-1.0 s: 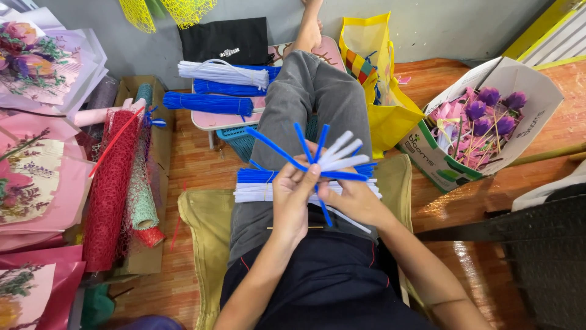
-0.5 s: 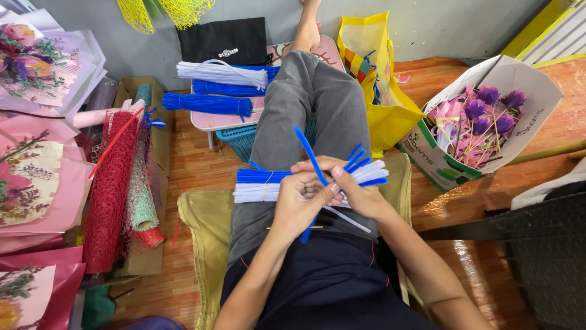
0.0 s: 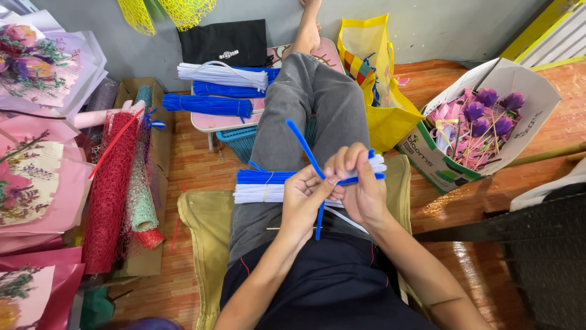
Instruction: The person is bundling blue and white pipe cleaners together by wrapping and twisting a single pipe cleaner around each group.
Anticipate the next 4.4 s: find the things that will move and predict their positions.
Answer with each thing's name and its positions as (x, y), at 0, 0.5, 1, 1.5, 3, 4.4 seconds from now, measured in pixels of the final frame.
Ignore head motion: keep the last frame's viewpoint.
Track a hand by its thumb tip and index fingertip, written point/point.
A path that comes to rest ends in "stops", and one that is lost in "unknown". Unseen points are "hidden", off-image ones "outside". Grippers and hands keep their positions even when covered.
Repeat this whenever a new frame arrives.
fanned bunch of blue and white pipe cleaners: (342, 176) (300, 154) (298, 152) (312, 163) (324, 176) (248, 168)
thin wooden stick: (277, 228) (277, 228) (291, 229) (338, 186) (395, 119) (294, 210)
left hand: (337, 175)/(335, 179) (296, 160)/(293, 162) (290, 156)/(292, 155) (304, 163)/(305, 165) (318, 176)/(322, 177) (252, 163)/(262, 165)
right hand: (367, 150)/(350, 168) (325, 182)/(307, 174) (299, 229)/(300, 227) (356, 188)/(343, 194) (397, 135)/(384, 127) (317, 203)/(313, 205)

